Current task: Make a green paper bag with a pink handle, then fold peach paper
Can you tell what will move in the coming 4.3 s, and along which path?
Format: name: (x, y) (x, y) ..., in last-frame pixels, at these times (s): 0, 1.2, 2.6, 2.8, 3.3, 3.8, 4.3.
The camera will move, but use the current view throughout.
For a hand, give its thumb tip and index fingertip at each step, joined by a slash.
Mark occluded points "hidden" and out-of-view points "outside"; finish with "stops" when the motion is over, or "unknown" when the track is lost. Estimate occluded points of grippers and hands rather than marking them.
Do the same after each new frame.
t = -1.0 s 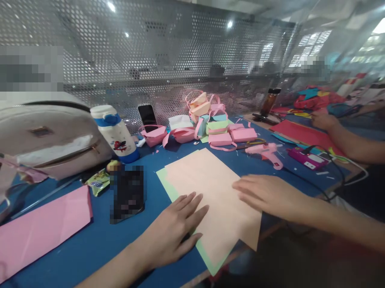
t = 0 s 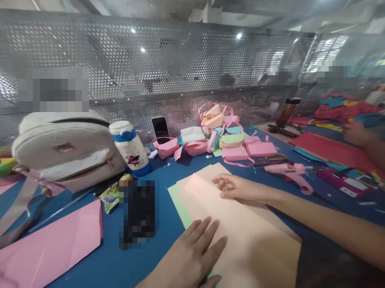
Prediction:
creased peach paper sheet: (235, 218) (217, 219) (211, 216) (211, 217) (210, 217) (211, 219) (220, 222)
left hand: (215, 276)/(227, 239) (223, 280)/(224, 239) (215, 250)/(218, 241) (214, 246)/(217, 242) (213, 246)/(217, 243) (215, 256)/(217, 243) (207, 248)/(222, 230)
right hand: (218, 195)/(211, 183) (181, 192)/(180, 193) (179, 192)/(180, 195) (177, 192)/(179, 195) (176, 194)/(179, 197) (176, 195)/(179, 195) (177, 194)/(178, 190)

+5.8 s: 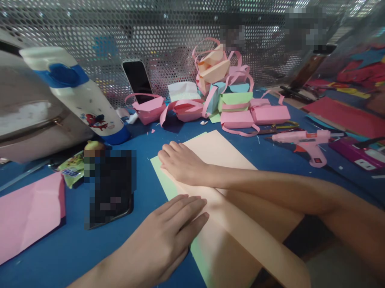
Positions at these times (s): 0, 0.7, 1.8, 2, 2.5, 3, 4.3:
creased peach paper sheet: (214, 203) (213, 204) (213, 204) (213, 204) (213, 205) (213, 204) (206, 199)
left hand: (190, 233)/(210, 218) (190, 232)/(210, 218) (187, 231)/(210, 216) (185, 231)/(210, 217) (187, 232)/(209, 217) (187, 231)/(209, 217) (186, 233)/(205, 211)
right hand: (160, 165)/(164, 160) (158, 166)/(163, 163) (159, 165)/(160, 165) (159, 164)/(159, 164) (158, 165)/(160, 164) (157, 166)/(160, 164) (232, 239)/(205, 204)

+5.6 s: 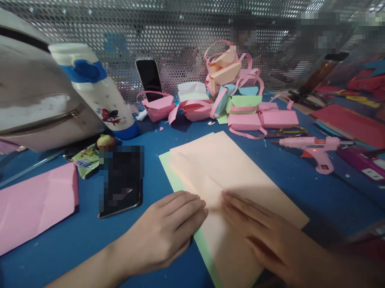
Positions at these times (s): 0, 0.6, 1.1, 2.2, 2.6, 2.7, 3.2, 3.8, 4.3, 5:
creased peach paper sheet: (215, 200) (215, 200) (215, 200) (215, 198) (215, 197) (215, 197) (214, 196) (221, 199) (226, 202) (227, 203)
left hand: (193, 226)/(210, 212) (195, 229)/(214, 211) (195, 229)/(213, 213) (197, 224)/(213, 204) (196, 223)/(210, 202) (196, 221)/(206, 198) (194, 205)/(186, 176) (204, 235)/(222, 207) (206, 239)/(226, 212) (203, 235)/(225, 212)
right hand: (248, 235)/(223, 206) (247, 236)/(221, 208) (247, 238)/(219, 210) (249, 231)/(216, 212) (254, 233)/(217, 213) (253, 233)/(217, 212) (254, 232)/(217, 213) (247, 225)/(218, 212) (269, 250)/(238, 229) (267, 276)/(241, 233)

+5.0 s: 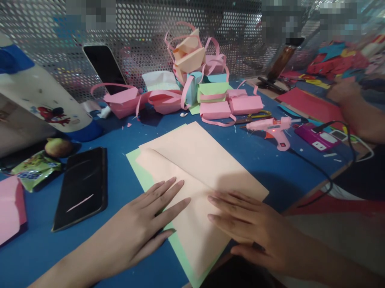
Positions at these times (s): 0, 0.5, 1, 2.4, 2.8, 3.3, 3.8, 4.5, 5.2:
creased peach paper sheet: (195, 192) (196, 190) (196, 191) (194, 192) (192, 192) (192, 192) (192, 195) (200, 182) (197, 177)
left hand: (171, 227)/(192, 202) (191, 252)/(201, 208) (195, 262)/(207, 215) (192, 269)/(204, 217) (195, 271)/(205, 216) (193, 271)/(205, 216) (188, 262)/(201, 218) (184, 162)/(189, 161) (177, 194)/(186, 178)
right hand: (230, 250)/(207, 217) (232, 253)/(206, 218) (260, 271)/(235, 223) (179, 180)/(162, 171) (170, 171)/(155, 166) (157, 163)/(144, 158) (150, 158)/(134, 143) (217, 176)/(187, 161) (211, 165)/(194, 154)

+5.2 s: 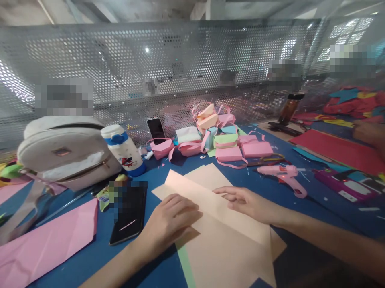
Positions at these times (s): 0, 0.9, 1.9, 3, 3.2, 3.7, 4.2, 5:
creased peach paper sheet: (212, 214) (197, 210) (207, 206) (206, 230) (199, 210) (202, 205) (197, 206) (197, 207)
left hand: (196, 226)/(203, 214) (201, 225)/(212, 205) (211, 266)/(212, 221) (174, 242)/(189, 229) (170, 236)/(181, 236) (172, 213)/(174, 191) (201, 268)/(212, 230) (187, 278)/(192, 231)
right hand: (224, 205)/(211, 194) (213, 190)/(226, 201) (232, 180)/(237, 186) (232, 223)/(216, 224) (229, 220)/(220, 217) (224, 201)/(240, 206) (224, 210)/(205, 191) (209, 265)/(192, 224)

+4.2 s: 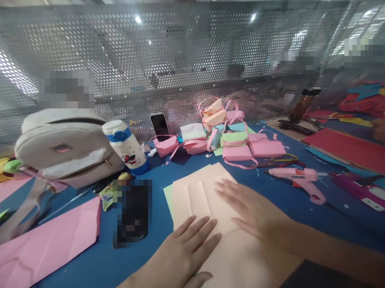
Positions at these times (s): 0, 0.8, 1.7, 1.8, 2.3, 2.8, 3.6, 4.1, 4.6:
creased peach paper sheet: (205, 210) (205, 211) (209, 211) (210, 212) (212, 215) (211, 211) (215, 230) (206, 228) (207, 226)
left hand: (210, 278)/(221, 237) outside/(200, 237) (177, 267)/(180, 246) (176, 269)/(180, 247) (190, 266)/(198, 244) (185, 265)/(192, 243) (179, 230)/(186, 222) (211, 279)/(221, 248) outside/(226, 258)
right hand: (234, 214)/(214, 194) (220, 277)/(200, 229) (268, 247)/(246, 226) (262, 243)/(246, 227) (222, 265)/(202, 239) (253, 237)/(236, 233) (249, 243)/(230, 226) (250, 258)/(226, 225) (248, 226)/(232, 216)

